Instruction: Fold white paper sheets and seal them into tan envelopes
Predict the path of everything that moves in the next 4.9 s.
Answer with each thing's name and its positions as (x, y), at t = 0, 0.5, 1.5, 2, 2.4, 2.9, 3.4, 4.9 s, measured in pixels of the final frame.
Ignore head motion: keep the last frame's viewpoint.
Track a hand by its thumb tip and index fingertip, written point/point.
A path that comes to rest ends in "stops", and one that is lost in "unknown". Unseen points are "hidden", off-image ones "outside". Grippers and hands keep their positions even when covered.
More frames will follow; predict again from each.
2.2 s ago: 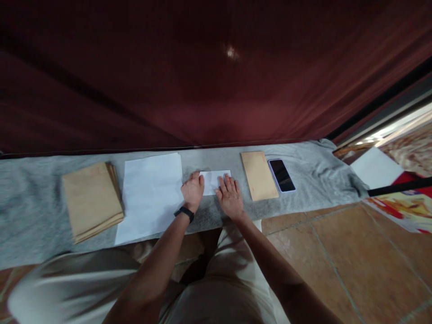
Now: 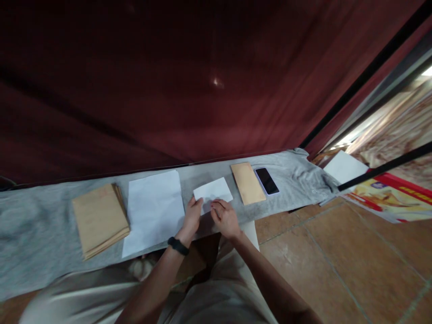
left hand: (204, 198)/(206, 197) (202, 201)/(203, 195) (210, 223)/(211, 209) (213, 217)/(210, 203) (208, 208)/(201, 196) (212, 216)/(212, 204) (208, 217)/(209, 205) (212, 203)/(206, 192)
right hand: (212, 209)/(209, 206) (220, 207)/(215, 201) (204, 210)/(201, 202) (220, 204)/(220, 191) (220, 204)/(220, 191) (218, 205)/(217, 194) (220, 212)/(218, 200) (218, 205)/(219, 193)

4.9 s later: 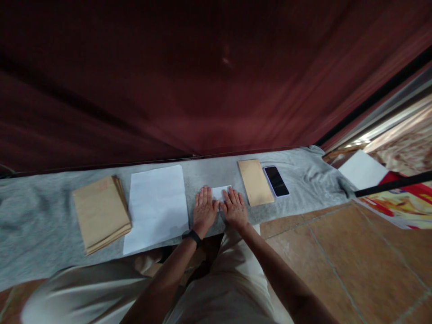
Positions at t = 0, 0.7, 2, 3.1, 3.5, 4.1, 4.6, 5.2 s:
left hand: (216, 202)/(211, 190) (205, 199)/(201, 192) (205, 204)/(201, 188) (217, 206)/(208, 193) (223, 205)/(221, 193) (222, 214)/(219, 201) (219, 208)/(214, 197) (213, 198)/(210, 189)

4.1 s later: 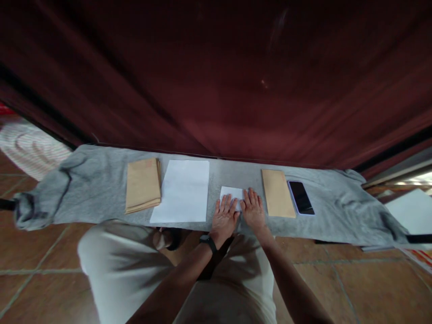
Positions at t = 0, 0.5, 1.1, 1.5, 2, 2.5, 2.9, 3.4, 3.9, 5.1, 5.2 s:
left hand: (238, 214)/(238, 201) (237, 207)/(234, 196) (233, 197)/(231, 188) (229, 191)/(230, 190) (231, 194)/(234, 191) (230, 210)/(228, 196) (241, 218)/(240, 203) (239, 225)/(232, 206) (237, 230)/(234, 210) stops
right hand: (244, 204)/(245, 192) (244, 209)/(247, 197) (244, 204)/(245, 194) (242, 206)/(243, 196) (236, 205)/(237, 194) (244, 207)/(248, 194) (244, 208)/(249, 195) (248, 209)/(253, 197) (248, 219)/(248, 206) (247, 206)/(252, 194) (243, 212)/(244, 199)

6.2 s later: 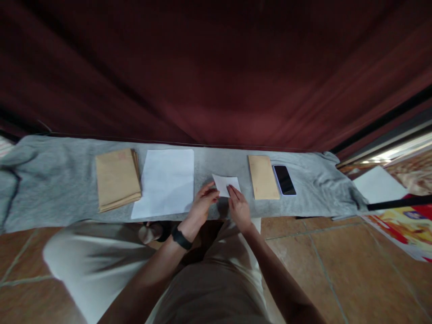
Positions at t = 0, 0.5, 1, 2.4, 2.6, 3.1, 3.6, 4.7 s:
tan envelope: (117, 177) (117, 177) (117, 177) (117, 177) (117, 177) (117, 177) (117, 177) (105, 173)
left hand: (219, 192)/(216, 184) (216, 196)/(210, 185) (212, 198)/(211, 183) (212, 193)/(213, 182) (213, 193)/(213, 183) (219, 198)/(218, 187) (184, 189)/(177, 176) (115, 191)/(108, 187)

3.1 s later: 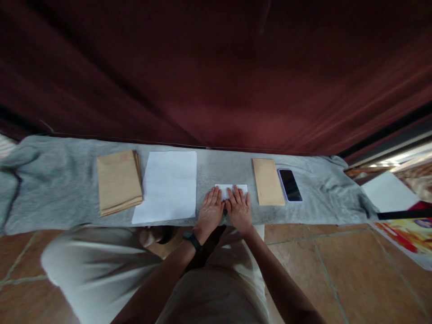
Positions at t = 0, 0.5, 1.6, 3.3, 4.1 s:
tan envelope: (118, 180) (118, 180) (104, 179) (194, 199) (209, 219)
left hand: (222, 203)/(221, 192) (187, 194)/(180, 180) (116, 197)/(109, 192) (170, 199)/(170, 192) (201, 232)/(208, 204)
right hand: (228, 202)/(228, 190) (228, 202)/(229, 190) (229, 202)/(230, 190) (225, 205)/(224, 207) (230, 216)/(225, 216)

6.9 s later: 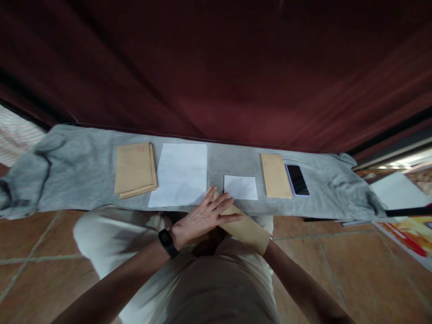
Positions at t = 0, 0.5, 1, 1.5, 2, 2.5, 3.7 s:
tan envelope: (240, 224) (235, 220) (215, 204) (205, 197) (194, 188) stops
left hand: (218, 216)/(242, 216) (219, 220)/(245, 220) (204, 215)/(222, 196) (207, 209)/(223, 190) (199, 197)/(208, 175) stops

